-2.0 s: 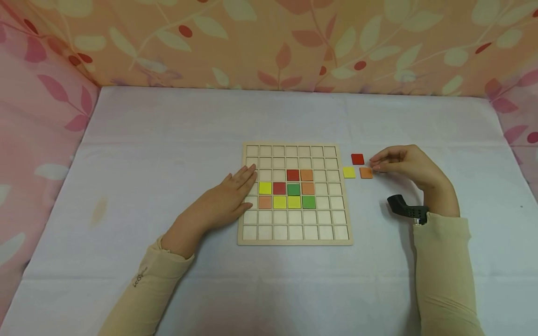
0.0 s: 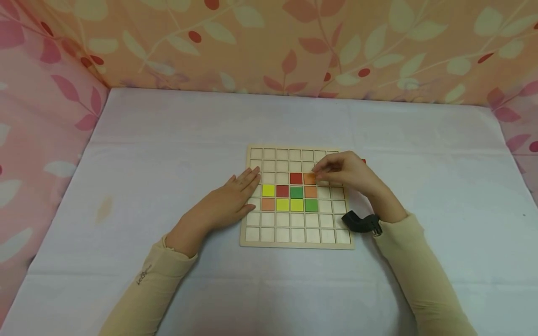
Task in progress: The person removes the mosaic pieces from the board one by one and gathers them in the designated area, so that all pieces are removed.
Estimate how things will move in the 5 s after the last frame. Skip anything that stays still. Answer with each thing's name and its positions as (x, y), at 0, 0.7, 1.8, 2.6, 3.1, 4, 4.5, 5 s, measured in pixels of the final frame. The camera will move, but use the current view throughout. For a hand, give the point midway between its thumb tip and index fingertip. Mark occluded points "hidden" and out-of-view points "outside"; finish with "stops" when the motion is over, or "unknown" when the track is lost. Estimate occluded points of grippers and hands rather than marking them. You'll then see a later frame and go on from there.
right hand: (314, 176) (300, 174) (296, 178) (296, 178) (296, 178) (302, 176) stops

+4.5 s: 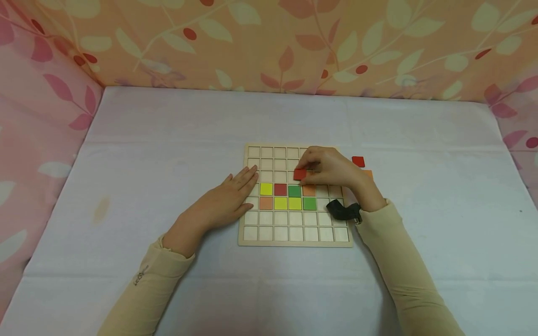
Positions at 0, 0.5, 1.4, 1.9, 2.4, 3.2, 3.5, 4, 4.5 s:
red square tile: (300, 175) (301, 173) (310, 177) (325, 177) (336, 177) (352, 175) (356, 176) (361, 175) (367, 175)
right hand: (298, 177) (299, 176) (310, 173) (322, 173) (335, 174) (351, 172) (355, 171) (361, 170) (367, 171)

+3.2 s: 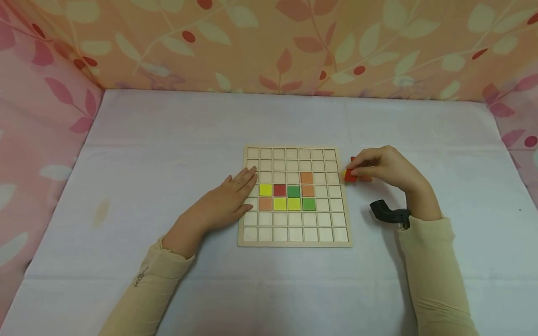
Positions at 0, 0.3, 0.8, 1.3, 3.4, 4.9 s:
red square tile: (351, 175) (355, 176) (359, 175) (365, 176) (384, 176) (386, 178)
right hand: (350, 172) (354, 171) (360, 170) (365, 171) (384, 171) (388, 171)

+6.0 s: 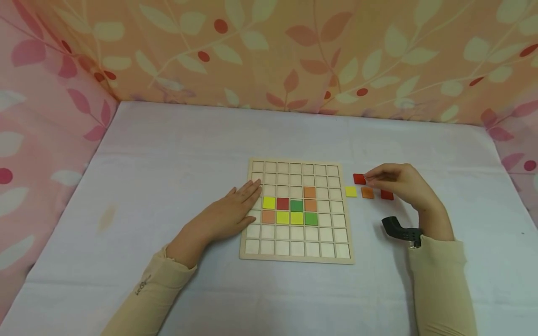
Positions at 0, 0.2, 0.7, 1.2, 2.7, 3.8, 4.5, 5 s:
orange square tile: (309, 192) (309, 192) (309, 192) (309, 192) (310, 192) (310, 193) (322, 191) (333, 191)
right hand: (367, 181) (360, 182) (340, 188) (326, 190) (310, 192) (310, 188) (323, 187) (333, 188)

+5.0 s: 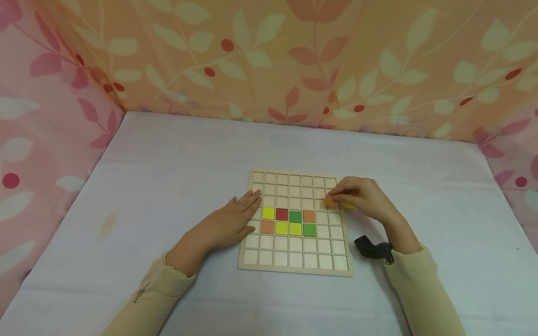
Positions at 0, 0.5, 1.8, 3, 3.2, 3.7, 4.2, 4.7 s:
orange square tile: (331, 201) (342, 202) (363, 197) (379, 194) (384, 194) (387, 194) (391, 195) (395, 199)
right hand: (332, 198) (343, 198) (362, 195) (381, 192) (386, 191) (391, 192) (395, 192) (399, 195)

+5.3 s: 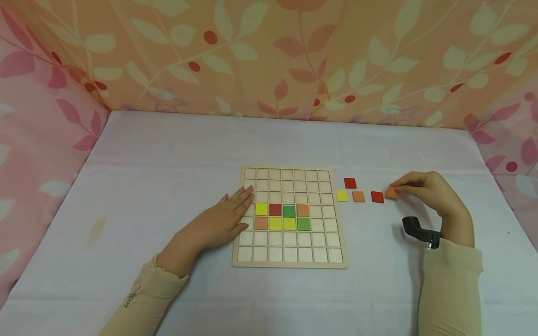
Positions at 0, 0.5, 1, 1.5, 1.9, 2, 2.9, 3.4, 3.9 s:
right hand: (396, 188) (398, 191) (396, 192) (396, 191) (397, 191) (397, 190) (388, 184) (378, 183) (369, 185)

